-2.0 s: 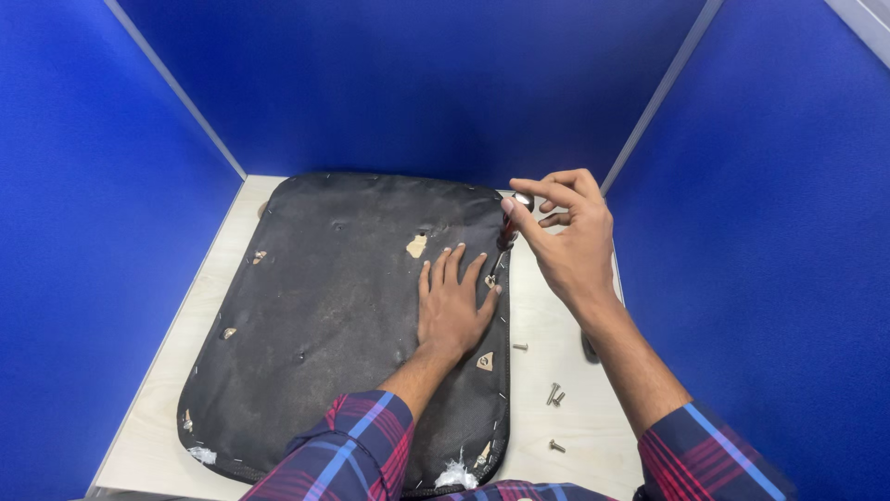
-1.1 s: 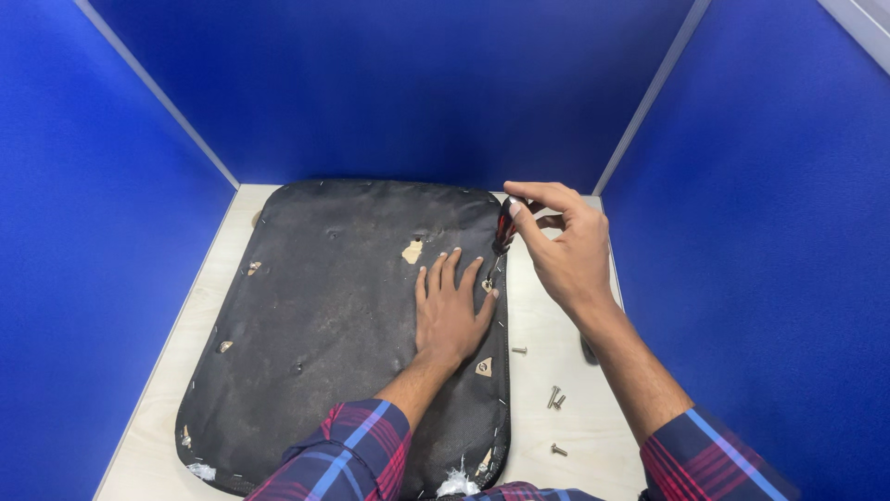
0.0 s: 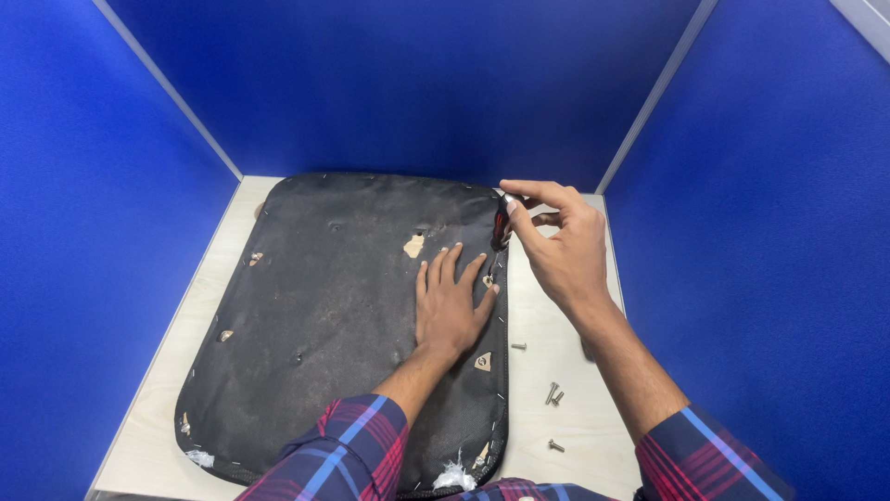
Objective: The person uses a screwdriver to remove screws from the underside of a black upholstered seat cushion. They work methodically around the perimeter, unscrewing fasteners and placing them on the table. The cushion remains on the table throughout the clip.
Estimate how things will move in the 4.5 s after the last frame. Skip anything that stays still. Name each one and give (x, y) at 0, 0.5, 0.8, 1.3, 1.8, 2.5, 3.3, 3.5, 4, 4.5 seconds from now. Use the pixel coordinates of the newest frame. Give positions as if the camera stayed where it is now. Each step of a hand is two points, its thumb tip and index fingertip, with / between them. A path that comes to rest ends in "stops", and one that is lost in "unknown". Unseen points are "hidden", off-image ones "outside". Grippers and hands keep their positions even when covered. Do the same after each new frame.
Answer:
left hand: (496, 288)/(479, 253) (496, 239)/(496, 197) (509, 227)/(504, 200) (512, 252)/(504, 232) (484, 285)/(486, 270) (493, 283)/(482, 275) stops
right hand: (509, 200)/(502, 184) (508, 197)/(509, 171) (508, 198)/(509, 176) (507, 203)/(510, 181) (493, 210)/(493, 194) (490, 217)/(487, 194) (488, 215)/(483, 188) (501, 212)/(483, 188) stops

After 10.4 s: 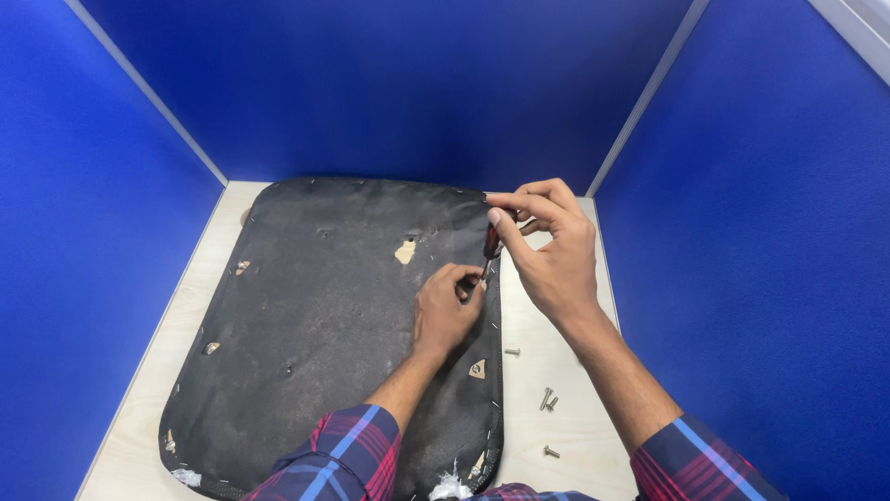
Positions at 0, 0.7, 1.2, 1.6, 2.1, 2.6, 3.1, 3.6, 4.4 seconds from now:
right hand: (494, 212)/(488, 199) (506, 204)/(503, 180) (491, 212)/(485, 197) (483, 217)/(484, 202) (485, 217)/(484, 201) (484, 217)/(485, 199) (494, 212)/(491, 199) (496, 212)/(488, 190) (496, 210)/(485, 189)

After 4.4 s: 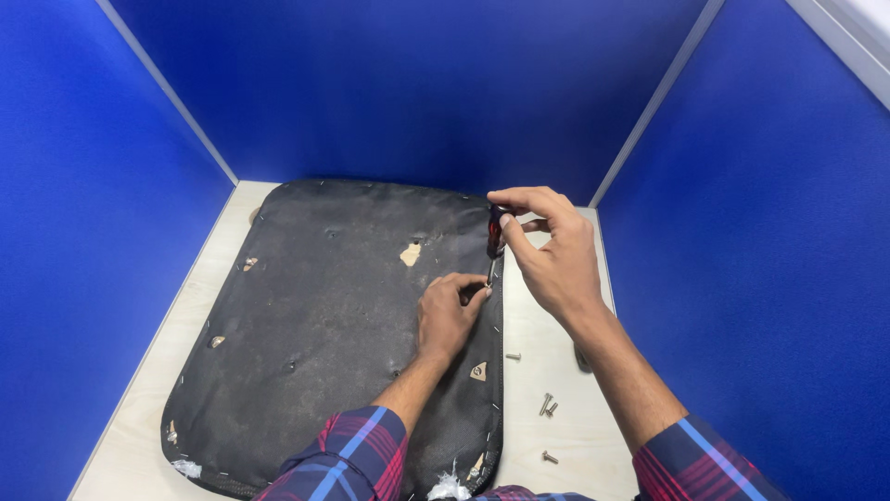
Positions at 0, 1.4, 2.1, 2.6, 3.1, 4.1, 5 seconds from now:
red and black screwdriver: (495, 246) (502, 246) (473, 286) (467, 294) (468, 284) (497, 300) (479, 312)
metal screw: (488, 285) (485, 280) (476, 263) (505, 285) (544, 345) stops
left hand: (489, 292)/(485, 282) (487, 288)/(480, 281) (477, 269)/(474, 268) (495, 313)/(490, 278) (487, 300)/(461, 268) (359, 298)/(363, 270) (245, 323)/(227, 313)
right hand: (503, 215)/(491, 194) (512, 223)/(512, 193) (483, 311)/(486, 281) (510, 282)/(505, 287) (530, 328)/(540, 322) (481, 327)/(494, 296) (480, 349)/(480, 295)

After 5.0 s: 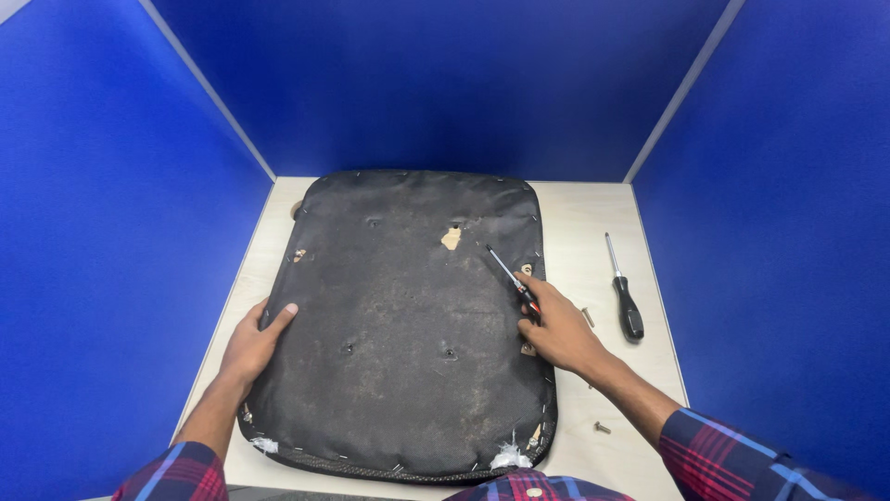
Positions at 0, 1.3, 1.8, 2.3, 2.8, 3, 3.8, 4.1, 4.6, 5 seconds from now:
red and black screwdriver: (521, 291) (391, 348) (327, 371) (295, 384) (261, 395) (258, 395) (217, 406) (172, 400) (166, 406) (163, 410)
black seat cushion: (406, 309) (406, 309) (406, 309) (377, 321) (354, 332) (343, 333) stops
left hand: (295, 309)/(274, 301) (290, 345)/(283, 310) (273, 394)/(266, 350) (285, 445)/(266, 355) (279, 437)/(262, 344) (278, 431)/(261, 343) (277, 416)/(260, 347) (275, 427)/(261, 352) (280, 428)/(266, 363) (273, 428)/(253, 353)
right hand: (526, 326)/(522, 275) (412, 371)/(393, 338) (339, 373)/(342, 358) (317, 390)/(307, 370) (277, 400)/(269, 382) (281, 398)/(268, 384) (236, 406)/(228, 402) (171, 409)/(169, 377) (183, 404)/(154, 406) (165, 420)/(144, 398)

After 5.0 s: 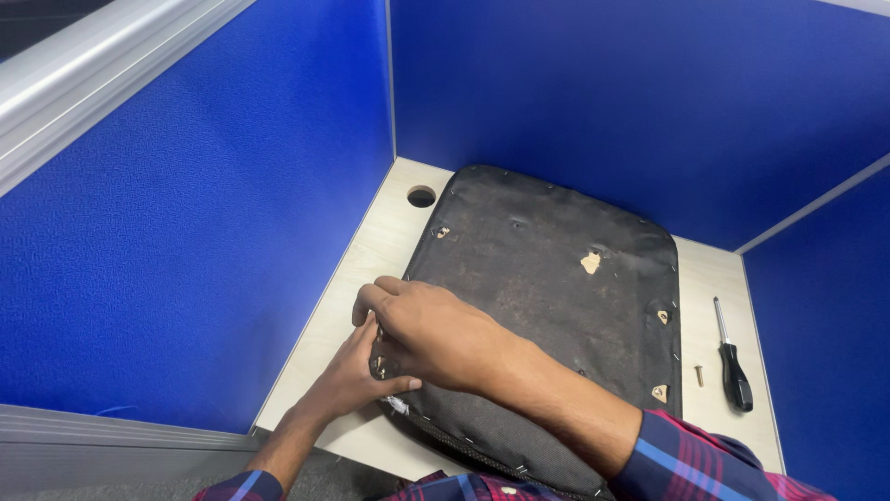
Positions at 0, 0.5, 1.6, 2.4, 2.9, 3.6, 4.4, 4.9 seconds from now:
red and black screwdriver: (384, 337) hidden (384, 310) (388, 318) (402, 316) (384, 321) stops
left hand: (420, 385)/(396, 309) (418, 385)/(388, 304) (380, 286)/(401, 273) (395, 289)/(420, 289) (391, 263)/(409, 255) (393, 335)/(401, 317) (349, 311)/(364, 283) (402, 286)/(415, 256)
right hand: (386, 347)/(367, 320) (394, 336)/(395, 303) (372, 324)/(381, 281) (395, 317)/(389, 289) (411, 305)/(402, 269) (387, 332)/(369, 306) (388, 330)/(382, 294) (383, 371)/(391, 340)

